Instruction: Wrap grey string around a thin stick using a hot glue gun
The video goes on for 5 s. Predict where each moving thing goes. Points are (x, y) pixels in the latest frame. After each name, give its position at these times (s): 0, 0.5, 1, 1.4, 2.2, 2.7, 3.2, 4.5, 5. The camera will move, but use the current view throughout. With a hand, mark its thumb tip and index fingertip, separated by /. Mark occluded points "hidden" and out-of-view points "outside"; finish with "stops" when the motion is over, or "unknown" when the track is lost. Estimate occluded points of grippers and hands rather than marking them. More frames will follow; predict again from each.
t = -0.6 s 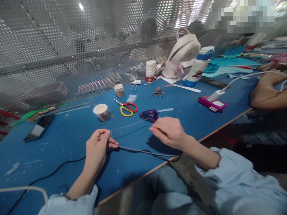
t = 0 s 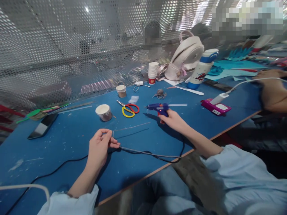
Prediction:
blue hot glue gun: (160, 109) (136, 137) (135, 135) (135, 133) (136, 133) (142, 127) (156, 116) stops
thin stick: (131, 127) (132, 127) (132, 128) (133, 127) (132, 128) (120, 130) (131, 128) (125, 133) (125, 134)
grey string: (140, 152) (135, 159) (135, 159) (135, 159) (135, 159) (134, 159) (139, 154) stops
left hand: (113, 130)/(111, 131) (113, 130)/(112, 132) (114, 131)/(112, 132) (114, 131)/(112, 132) (114, 131)/(112, 132) (114, 130)/(112, 132) (113, 129)/(111, 131) (120, 134)/(117, 136) (121, 134)/(119, 136)
right hand: (160, 116)/(158, 117) (134, 144)/(138, 142) (132, 142)/(134, 140) (132, 140)/(134, 141) (133, 140)/(136, 142) (138, 135)/(138, 136) (154, 118)/(156, 121) (130, 132)/(131, 131) (130, 133)/(131, 131)

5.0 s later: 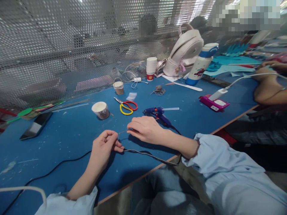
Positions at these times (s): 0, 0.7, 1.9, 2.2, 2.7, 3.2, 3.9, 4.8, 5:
right hand: (128, 131)/(130, 129) (129, 132)/(131, 131) (128, 132)/(129, 131) (128, 133)/(129, 131) (128, 131)/(130, 131) (129, 134)/(129, 130) (128, 131)/(129, 134) (126, 132)/(130, 137) (126, 135)/(129, 137)

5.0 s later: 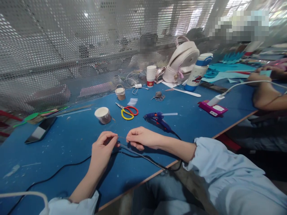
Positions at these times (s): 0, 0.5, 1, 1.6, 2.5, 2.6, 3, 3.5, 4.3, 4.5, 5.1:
thin stick: (125, 139) (139, 161) (130, 163) (119, 162) (113, 163) (113, 162) (115, 160) (115, 160) (116, 162) (116, 160) (116, 155)
grey string: (139, 155) (143, 157) (144, 158) (140, 155) (144, 153) (144, 152) (144, 153) (144, 152) (143, 155) stops
left hand: (118, 136)/(117, 137) (121, 135)/(119, 134) (121, 135)/(119, 135) (118, 134)/(115, 135) (118, 135)/(121, 137) (117, 135)/(120, 137) (120, 136)/(119, 136) (119, 137)/(117, 138) (122, 136)/(121, 137) (121, 136)/(120, 136) (122, 139)/(123, 139)
right hand: (127, 139)/(129, 142) (122, 142)/(122, 146) (117, 143)/(121, 153) (122, 139)/(125, 142) (123, 133)/(125, 136) (123, 133)/(125, 135) (124, 133)/(126, 135) (124, 132)/(127, 135) (146, 135)/(145, 134) (121, 134)/(119, 134) (122, 125)/(125, 128)

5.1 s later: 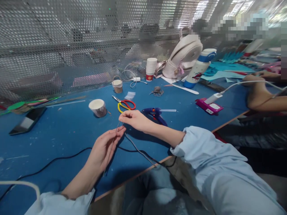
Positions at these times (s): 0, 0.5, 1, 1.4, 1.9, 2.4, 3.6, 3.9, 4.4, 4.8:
blue hot glue gun: (153, 113) (153, 113) (152, 112) (142, 119) (142, 122) stops
right hand: (118, 119)/(121, 122) (156, 132)/(158, 137) (147, 115)/(149, 118) (136, 128)/(141, 128) (136, 130)/(141, 131) (135, 132)/(140, 132) (135, 132)/(142, 133) (136, 130)/(142, 133) (136, 129)/(142, 132) (136, 131)/(142, 134)

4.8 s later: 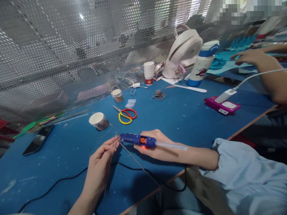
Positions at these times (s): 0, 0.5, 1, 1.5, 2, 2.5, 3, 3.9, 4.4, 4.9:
blue hot glue gun: (139, 140) (138, 144) (138, 145) (140, 142) (148, 127) (150, 130) stops
thin stick: (110, 164) (110, 164) (110, 164) (110, 165) (106, 165) (108, 169) (107, 169) (110, 151) stops
right hand: (135, 147)/(143, 148) (134, 150)/(142, 150) (135, 152)/(143, 152) (136, 148)/(144, 149) (148, 132)/(152, 131) (131, 143)/(131, 137) (119, 142)/(120, 140) (120, 139)/(125, 138) (121, 139)/(123, 141) (119, 142)/(121, 143)

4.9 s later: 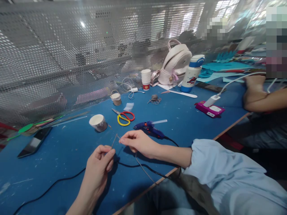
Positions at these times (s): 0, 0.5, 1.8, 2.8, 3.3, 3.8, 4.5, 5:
left hand: (117, 148)/(110, 152) (115, 147)/(114, 151) (114, 147)/(114, 147) (114, 148)/(114, 156) (113, 147)/(114, 151) (115, 147)/(114, 152) (117, 149)/(112, 152) (117, 148)/(113, 147)
right hand: (119, 141)/(121, 143) (119, 142)/(121, 144) (121, 139)/(122, 142) (122, 136)/(123, 136) (121, 140)/(122, 140) (119, 143)/(120, 144) stops

